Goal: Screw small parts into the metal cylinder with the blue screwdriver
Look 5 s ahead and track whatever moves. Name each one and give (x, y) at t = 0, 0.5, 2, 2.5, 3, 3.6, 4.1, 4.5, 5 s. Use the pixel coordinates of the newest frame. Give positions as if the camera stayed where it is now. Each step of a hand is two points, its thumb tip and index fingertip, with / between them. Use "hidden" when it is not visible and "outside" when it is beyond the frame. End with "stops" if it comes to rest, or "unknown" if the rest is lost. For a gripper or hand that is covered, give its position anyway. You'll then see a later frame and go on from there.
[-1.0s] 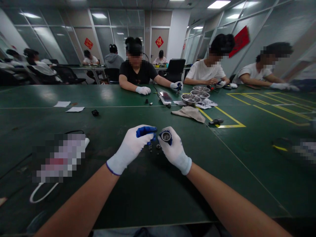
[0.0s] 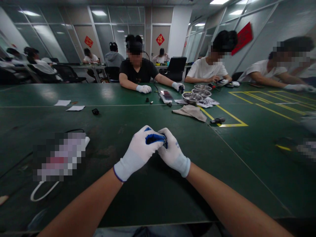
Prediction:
black metal cylinder housing with shaft: (164, 140) (161, 141) (131, 97) stops
black metal cylinder housing with shaft: (219, 120) (219, 120) (219, 120) hidden hidden (198, 118) (187, 120) (172, 124) (169, 126)
left hand: (162, 142)/(161, 140) (159, 140)/(159, 141) (138, 130)/(138, 126) (140, 131)/(140, 129) (149, 126)/(149, 121) (164, 121)/(163, 117) (160, 138)/(161, 137) (146, 135)/(149, 130) (152, 146)/(155, 143)
right hand: (156, 144)/(157, 139) (155, 144)/(156, 142) (210, 120)/(220, 117) unknown

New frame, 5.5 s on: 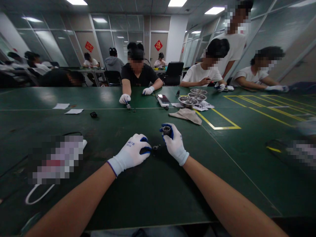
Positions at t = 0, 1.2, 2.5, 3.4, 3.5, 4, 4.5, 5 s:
black metal cylinder housing with shaft: (167, 132) (163, 134) (160, 137) (156, 146) (156, 146) (156, 145) (160, 143) (160, 141)
left hand: (150, 152)/(151, 150) (151, 153)/(152, 148) (151, 141)/(153, 137) (155, 149)/(157, 148) (154, 149)/(157, 149) (150, 144)/(151, 140) (147, 156)/(150, 153) (147, 155)/(149, 153)
right hand: (165, 136)/(162, 127) (162, 139)/(158, 130) (156, 141)/(155, 135) (149, 149)/(150, 144) (149, 150)/(149, 144) (151, 149)/(149, 142) (156, 147)/(154, 142) (155, 143)/(153, 138)

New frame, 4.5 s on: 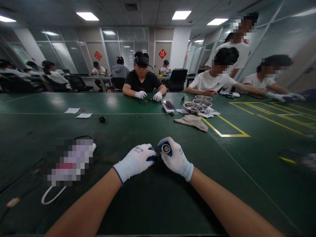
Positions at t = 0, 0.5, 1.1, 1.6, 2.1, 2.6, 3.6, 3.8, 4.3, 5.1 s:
black metal cylinder housing with shaft: (166, 149) (167, 146) (164, 147) (163, 147) (160, 147) (169, 142) (165, 141) (162, 143) (163, 147) (161, 146)
left hand: (153, 161)/(156, 159) (154, 160)/(155, 158) (155, 146)/(158, 142) (160, 148)/(160, 147) (160, 148)/(159, 147) (151, 145)/(154, 143) (155, 148)/(158, 145) (156, 146)/(159, 142) (158, 145)/(156, 144) (157, 145)/(156, 145)
right hand: (163, 153)/(161, 147) (162, 149)/(160, 144) (158, 149)/(159, 145) (158, 150)/(157, 142) (156, 151)/(154, 138) (164, 143)/(164, 136) (160, 146)/(161, 132) (157, 148)/(158, 133) stops

